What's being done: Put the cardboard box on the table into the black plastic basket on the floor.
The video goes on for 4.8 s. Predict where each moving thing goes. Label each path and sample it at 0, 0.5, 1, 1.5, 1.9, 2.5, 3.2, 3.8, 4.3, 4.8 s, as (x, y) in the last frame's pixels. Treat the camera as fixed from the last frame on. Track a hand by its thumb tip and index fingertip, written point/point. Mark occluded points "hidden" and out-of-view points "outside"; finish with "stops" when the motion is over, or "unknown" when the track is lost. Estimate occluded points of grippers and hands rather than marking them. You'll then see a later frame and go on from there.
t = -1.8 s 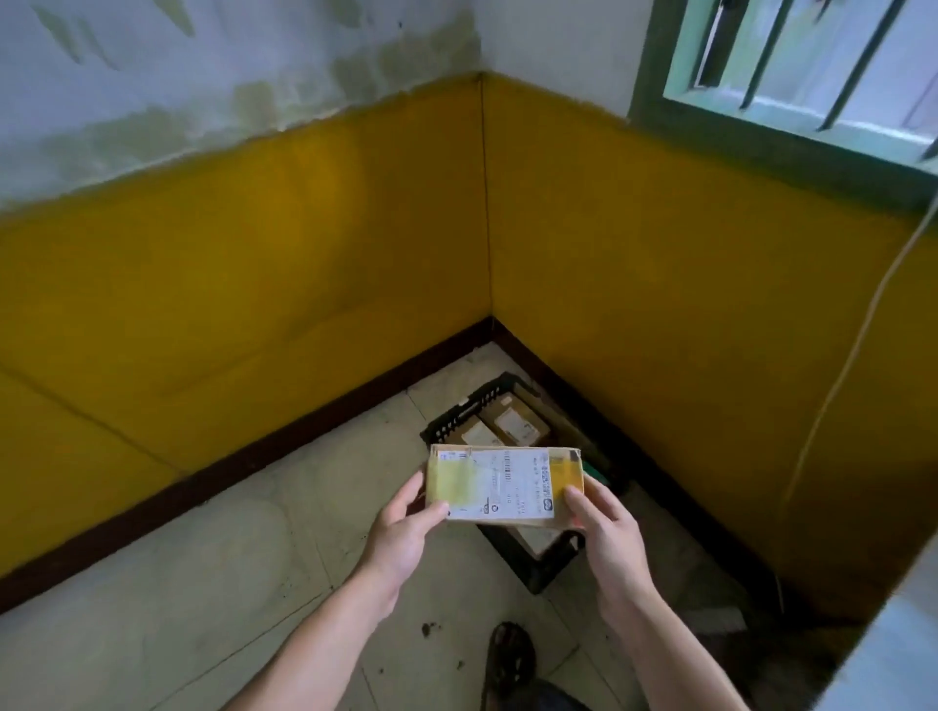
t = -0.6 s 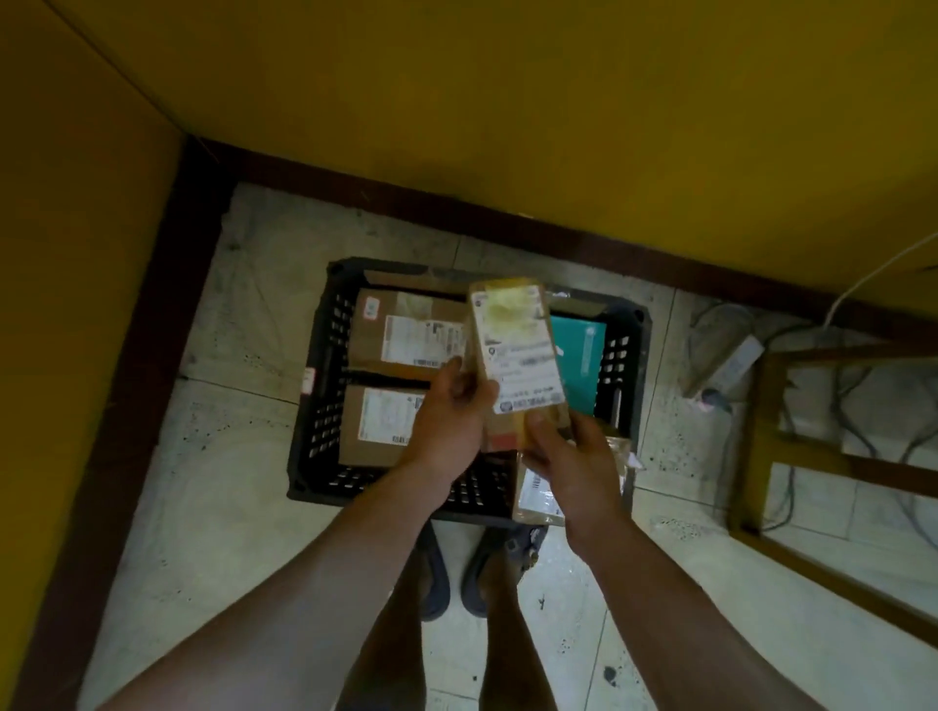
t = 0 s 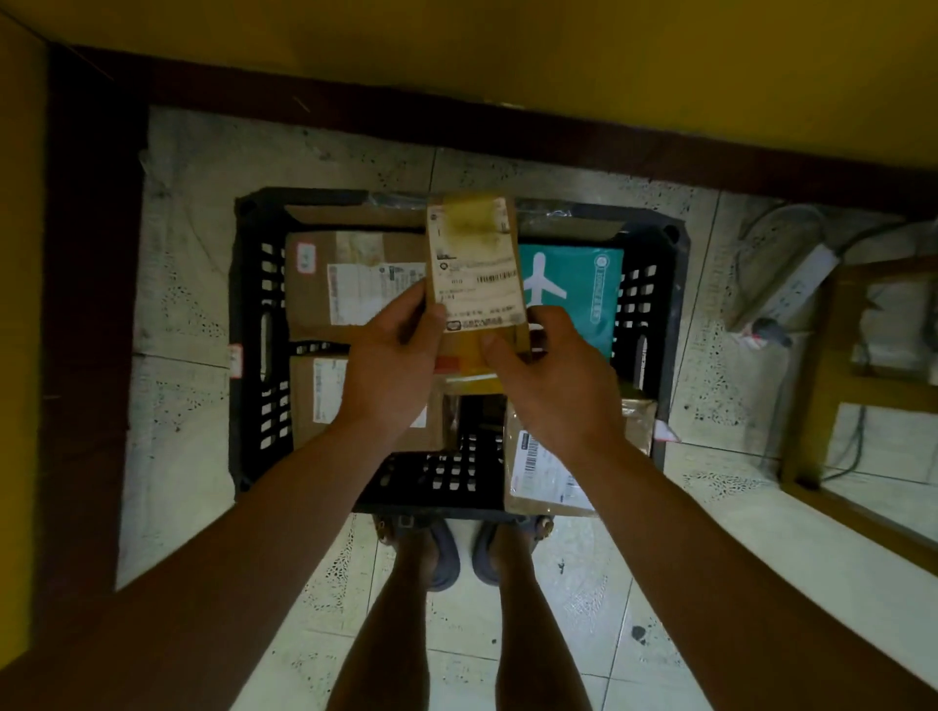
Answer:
narrow cardboard box with yellow tape: (478, 289) (497, 297) (481, 300) (481, 320) (481, 313) (479, 294) stops
left hand: (436, 308)/(447, 280) (467, 328)/(461, 292) (442, 333)/(443, 299) (449, 345)/(454, 297) (473, 384)/(477, 308) (498, 372)/(483, 325) unknown
right hand: (486, 331)/(510, 325) (512, 334)/(522, 335) (494, 340)/(498, 338) (478, 372)/(481, 348) (481, 374)/(481, 354) (541, 401)/(528, 397) unknown

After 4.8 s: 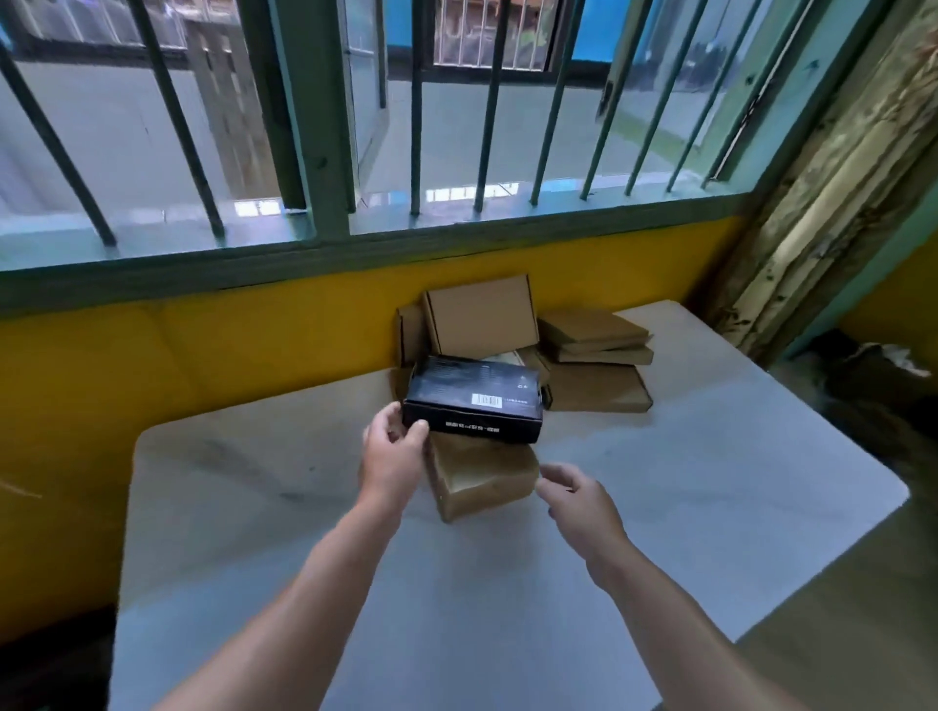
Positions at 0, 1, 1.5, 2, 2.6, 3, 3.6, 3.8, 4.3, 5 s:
black box with white label: (473, 397) (481, 408) (478, 426) (498, 401) (539, 389) (406, 532) outside outside outside outside
left hand: (419, 419)/(399, 402) (435, 435)/(421, 399) (458, 438)/(421, 422) (470, 428)/(436, 388) (515, 441)/(464, 386) (352, 648)/(287, 602) unknown
right hand: (539, 481)/(536, 464) (563, 369)/(543, 378) (552, 386)/(546, 372) (571, 367)/(562, 342) (626, 353)/(611, 318) (483, 463)/(467, 424) outside outside outside outside

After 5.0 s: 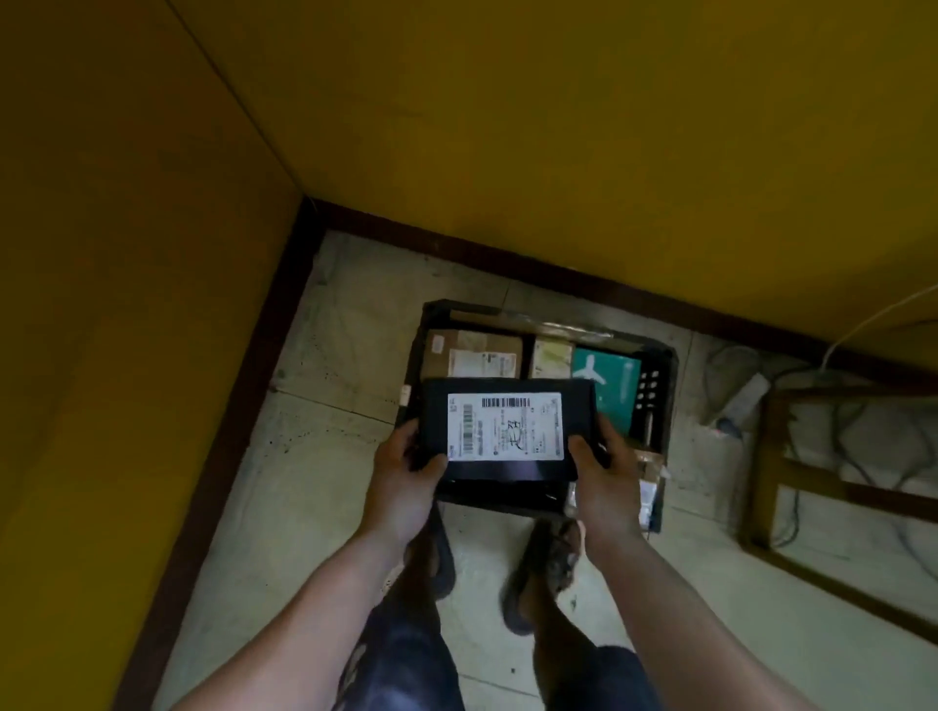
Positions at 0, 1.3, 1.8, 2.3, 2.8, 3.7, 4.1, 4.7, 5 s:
black box with white label: (507, 428) (475, 364) stops
left hand: (449, 453)/(442, 422) (457, 409)/(454, 368) (507, 399)/(507, 388) (910, 628)/(924, 597) unknown
right hand: (574, 437)/(588, 408) (519, 394)/(528, 368) (582, 422)/(574, 404) outside unknown

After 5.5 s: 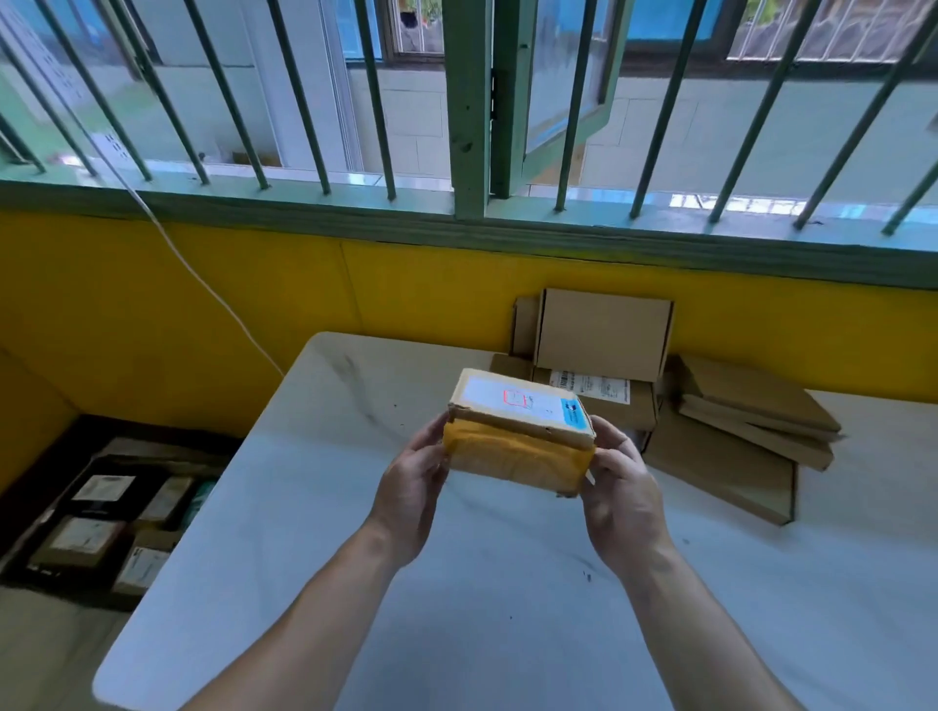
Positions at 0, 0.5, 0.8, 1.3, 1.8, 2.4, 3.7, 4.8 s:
square cardboard box with blue-edged label: (520, 430) (523, 398) (525, 397) (382, 469) (19, 618) outside (197, 494) (188, 497)
left hand: (454, 434)/(474, 406) (434, 397)/(466, 383) (439, 403)/(459, 380) (294, 498)/(309, 470) outside outside (163, 497)/(167, 489) (60, 429)/(79, 426)
right hand: (587, 453)/(584, 419) (613, 420)/(604, 377) (619, 418)/(609, 377) (459, 458)/(430, 430) (14, 605)/(52, 565) outside/(3, 509) (194, 497)/(204, 486) (89, 442)/(112, 437)

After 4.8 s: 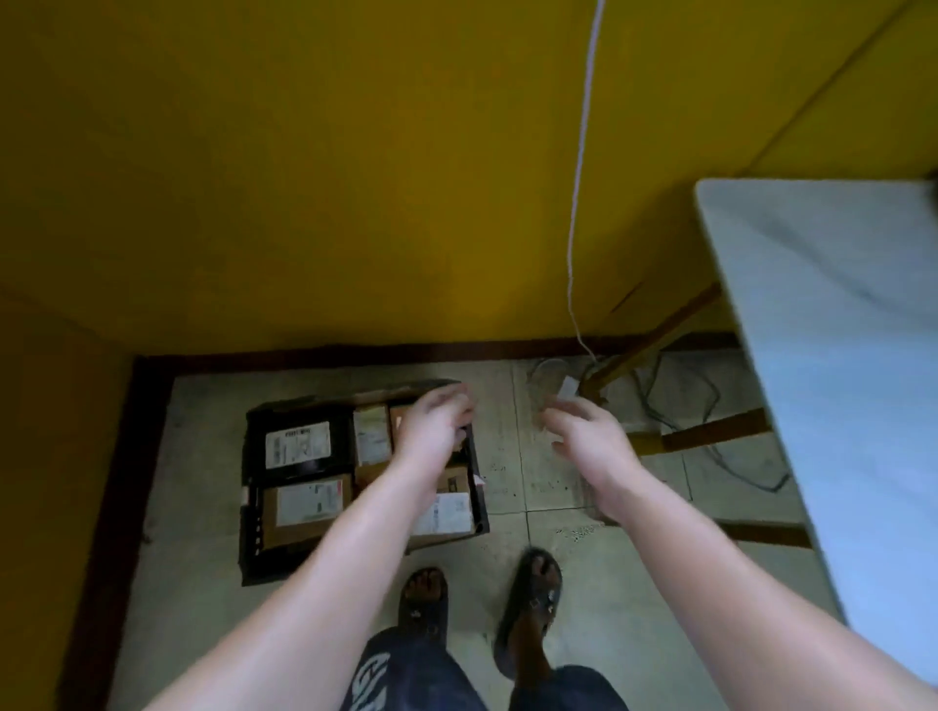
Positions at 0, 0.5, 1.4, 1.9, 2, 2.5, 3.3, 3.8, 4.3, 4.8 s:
left hand: (465, 398)/(472, 387) outside outside outside outside outside outside outside outside outside
right hand: (546, 408)/(544, 392) outside outside outside outside outside outside outside outside outside

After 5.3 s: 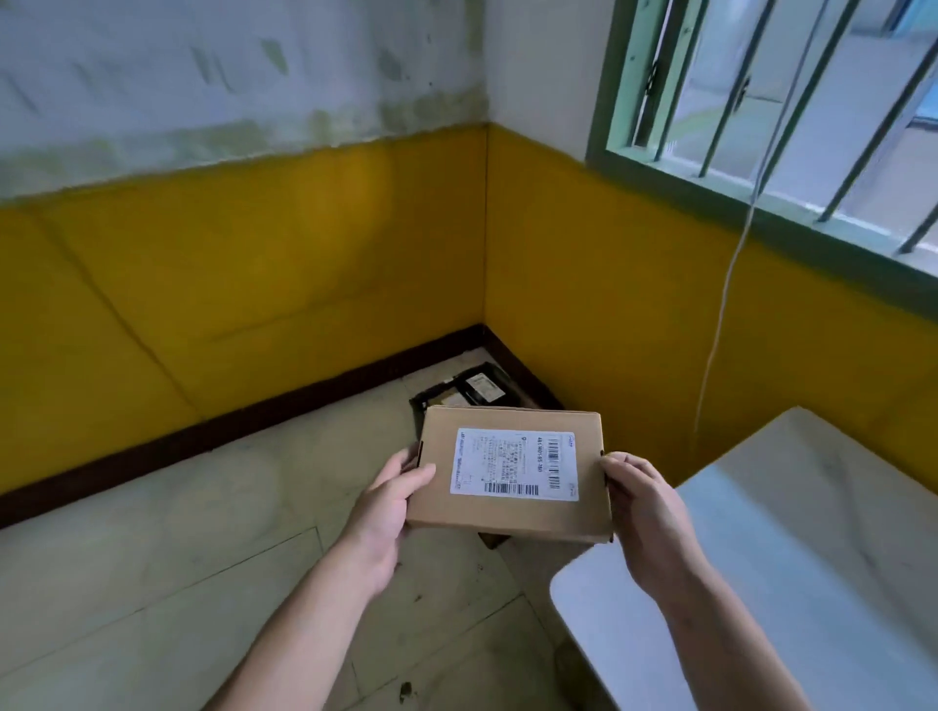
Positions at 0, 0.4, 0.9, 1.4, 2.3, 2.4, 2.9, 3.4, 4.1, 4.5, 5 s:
flat brown cardboard mailer box: (510, 472) (472, 370) (461, 317) (457, 323) (455, 380) (455, 379) (444, 330) (444, 330) hidden hidden hidden
left hand: (433, 468)/(432, 442) (422, 371)/(426, 356) (423, 327)/(421, 316) (437, 341)/(441, 341) (440, 389)/(444, 391) (438, 388)/(443, 390) (451, 358)/(458, 362) (502, 311)/(507, 314) (687, 557)/(705, 579) outside outside
right hand: (601, 460)/(596, 465) (537, 379)/(534, 378) (502, 341)/(504, 341) (477, 358)/(484, 357) (462, 413)/(465, 414) (461, 412)/(464, 415) (471, 381)/(478, 384) (501, 339)/(514, 342) (666, 681)/(698, 692) outside outside

